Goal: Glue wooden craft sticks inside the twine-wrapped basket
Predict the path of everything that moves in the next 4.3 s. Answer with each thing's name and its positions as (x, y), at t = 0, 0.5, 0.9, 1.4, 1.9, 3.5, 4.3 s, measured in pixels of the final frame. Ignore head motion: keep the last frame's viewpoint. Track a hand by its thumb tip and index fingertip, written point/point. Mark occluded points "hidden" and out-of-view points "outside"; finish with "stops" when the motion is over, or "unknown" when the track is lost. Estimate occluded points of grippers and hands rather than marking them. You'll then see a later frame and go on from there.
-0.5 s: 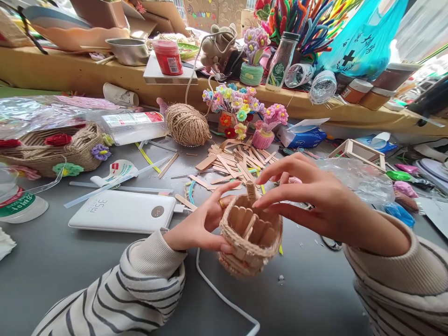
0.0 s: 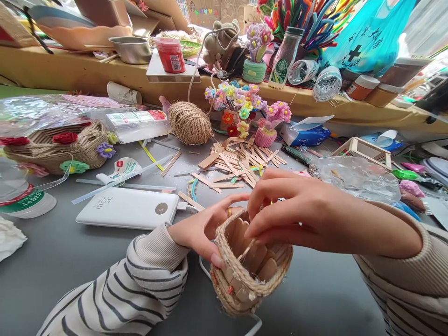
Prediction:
left hand: (224, 282)/(253, 225) (230, 273)/(252, 227) (226, 273)/(252, 229) (228, 271)/(250, 229) (230, 268)/(259, 212) (223, 274)/(261, 208) (232, 264)/(255, 189)
right hand: (259, 239)/(252, 241) (256, 239)/(254, 249) (254, 238)/(252, 249) (253, 235)/(252, 249) (253, 235)/(249, 244) (255, 236)/(251, 244) (261, 227)/(255, 231)

